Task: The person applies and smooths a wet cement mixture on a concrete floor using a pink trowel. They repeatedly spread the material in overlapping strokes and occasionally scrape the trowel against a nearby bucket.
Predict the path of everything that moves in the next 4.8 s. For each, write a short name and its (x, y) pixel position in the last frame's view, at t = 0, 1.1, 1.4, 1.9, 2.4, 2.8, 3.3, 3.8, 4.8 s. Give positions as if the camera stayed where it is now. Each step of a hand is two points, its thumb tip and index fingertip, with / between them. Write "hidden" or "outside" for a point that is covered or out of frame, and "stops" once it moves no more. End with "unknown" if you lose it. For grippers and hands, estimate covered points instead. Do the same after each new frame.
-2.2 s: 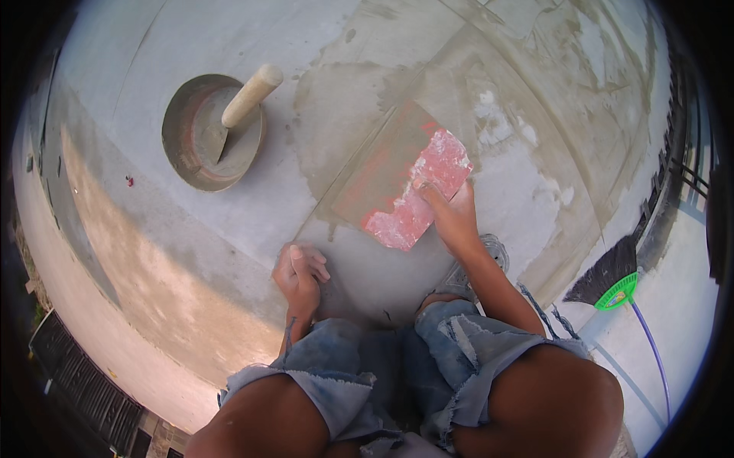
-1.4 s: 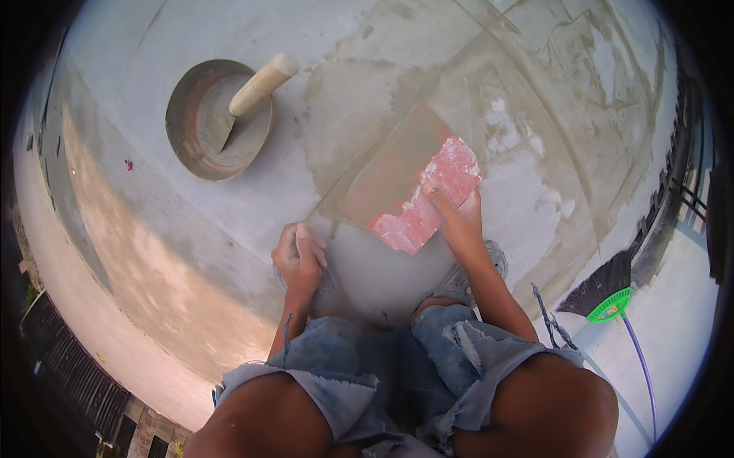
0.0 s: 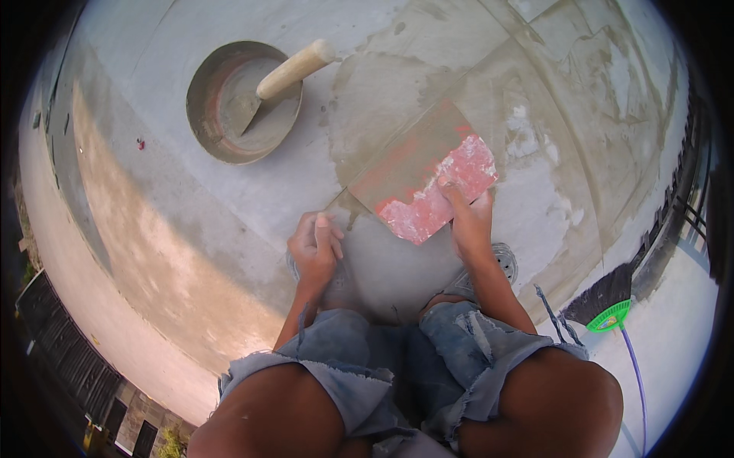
pink flat plastering scraper: (423, 172) (426, 170) (431, 173) (429, 180) (428, 164) (419, 172) (478, 136) (451, 145) (456, 143)
left hand: (321, 216)/(332, 218) (324, 207)/(333, 210) (309, 204)/(319, 206) (231, 146)/(247, 155) (242, 123)/(255, 135) (250, 123)/(262, 134) (265, 121)/(277, 135) (266, 122)/(279, 134) (276, 153)/(288, 163)
right hand: (445, 184)/(453, 168) (444, 185)/(447, 172) (448, 187)/(450, 174) (446, 199)/(445, 185) (446, 162)/(442, 157) (439, 164)/(440, 166) (507, 142)/(513, 125) (473, 147)/(478, 134) (478, 154)/(478, 141)

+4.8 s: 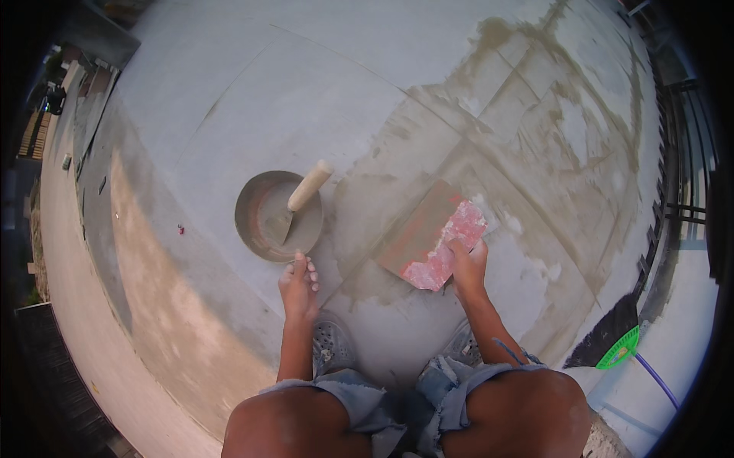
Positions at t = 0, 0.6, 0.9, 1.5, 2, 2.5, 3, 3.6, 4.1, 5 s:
pink flat plastering scraper: (434, 236) (422, 233) (402, 276) (438, 270) (447, 215) (441, 211) (477, 198) (440, 220) (436, 208) (411, 239)
right hand: (451, 241)/(451, 231) (440, 241)/(440, 233) (415, 271)/(410, 262) (457, 272)/(454, 262) (466, 214)/(464, 203) (460, 210)/(461, 203) (489, 177)/(489, 164) (447, 203)/(449, 182) (440, 193)/(440, 171) (422, 228)/(419, 205)

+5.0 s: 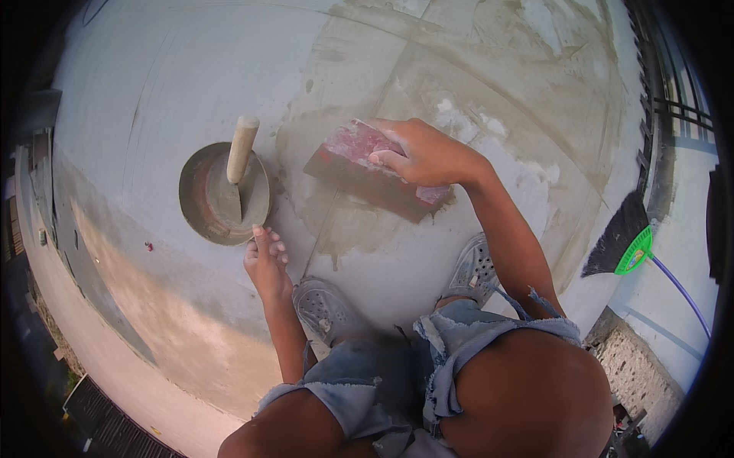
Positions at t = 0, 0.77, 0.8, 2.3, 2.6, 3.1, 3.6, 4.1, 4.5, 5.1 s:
pink flat plastering scraper: (376, 172) (386, 189) (386, 191) (349, 116) (364, 185) (365, 182) (374, 192) (409, 225) (387, 231) (415, 184)
right hand: (385, 156)/(376, 130) (405, 187)/(427, 158) (405, 188)/(427, 159) (380, 119)/(351, 106) (364, 197)/(344, 195) (372, 198)/(351, 195) (388, 211)/(361, 202) (422, 256)/(397, 244) (398, 267)/(373, 248) (420, 216)/(390, 193)

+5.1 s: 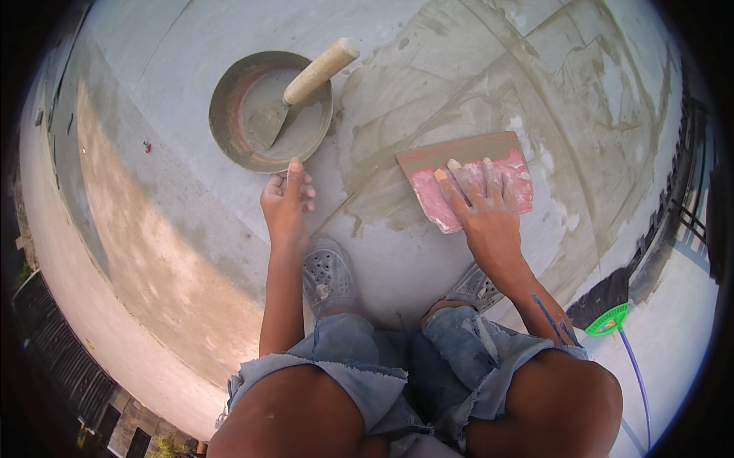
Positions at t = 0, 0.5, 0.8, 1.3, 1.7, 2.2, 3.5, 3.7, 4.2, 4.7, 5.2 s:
pink flat plastering scraper: (467, 180) (478, 161) (456, 185) (459, 181) (463, 177) (481, 168) (458, 161) (447, 162) (441, 164) (420, 169) (431, 176)
right hand: (458, 212)/(441, 179) (475, 192)/(455, 163) (460, 212)/(436, 188) (463, 208)/(437, 186) (468, 204)/(443, 183) (475, 201)/(457, 184) (449, 195)/(436, 180) (442, 200)/(429, 184) (430, 203)/(415, 185) (405, 206)/(392, 185) (426, 219)/(408, 200)

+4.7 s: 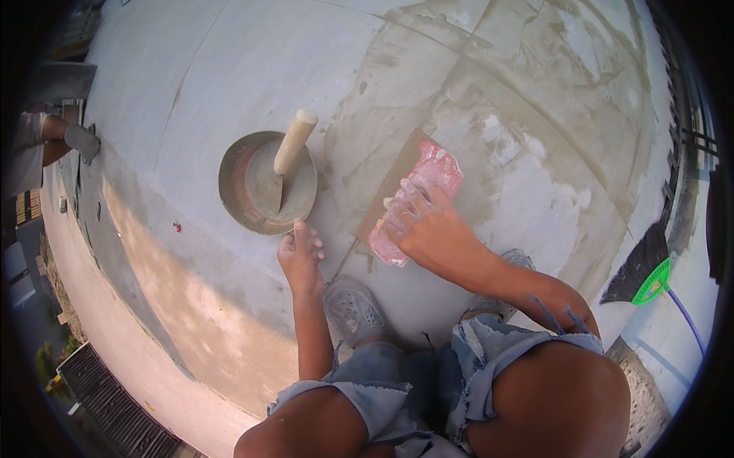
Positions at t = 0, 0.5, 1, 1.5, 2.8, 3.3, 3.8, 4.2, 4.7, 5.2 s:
pink flat plastering scraper: (409, 198) (423, 201) (436, 220) (418, 209) (461, 189) (447, 176) (440, 172) (447, 193) (429, 216) (426, 217)
right hand: (405, 235)/(388, 219) (429, 241)/(408, 229) (437, 262)/(415, 246) (417, 249)/(400, 236) (464, 226)/(447, 216) (450, 210)/(430, 202) (444, 205)/(421, 199) (451, 232)/(433, 220) (431, 255)/(418, 241) (426, 257)/(412, 239)

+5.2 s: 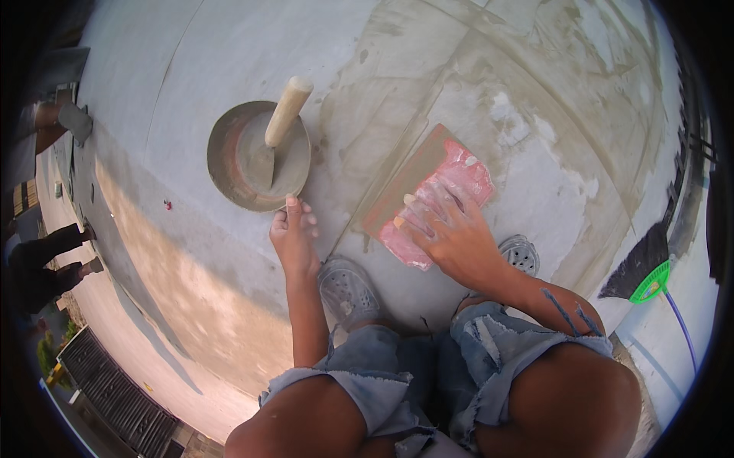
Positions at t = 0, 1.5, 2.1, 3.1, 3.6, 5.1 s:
pink flat plastering scraper: (428, 197) (419, 189) (460, 117) (465, 138) (464, 125) (565, 320)
left hand: (288, 196)/(298, 202) (286, 196)/(296, 204) (286, 196)/(296, 203) (285, 200)/(295, 208) (281, 198)/(291, 205) (321, 234)/(321, 244)
right hand: (426, 240)/(412, 219) (421, 233)/(406, 216) (472, 152)/(452, 147) (467, 166)/(442, 149) (467, 156)/(443, 143) (575, 323)/(572, 320)

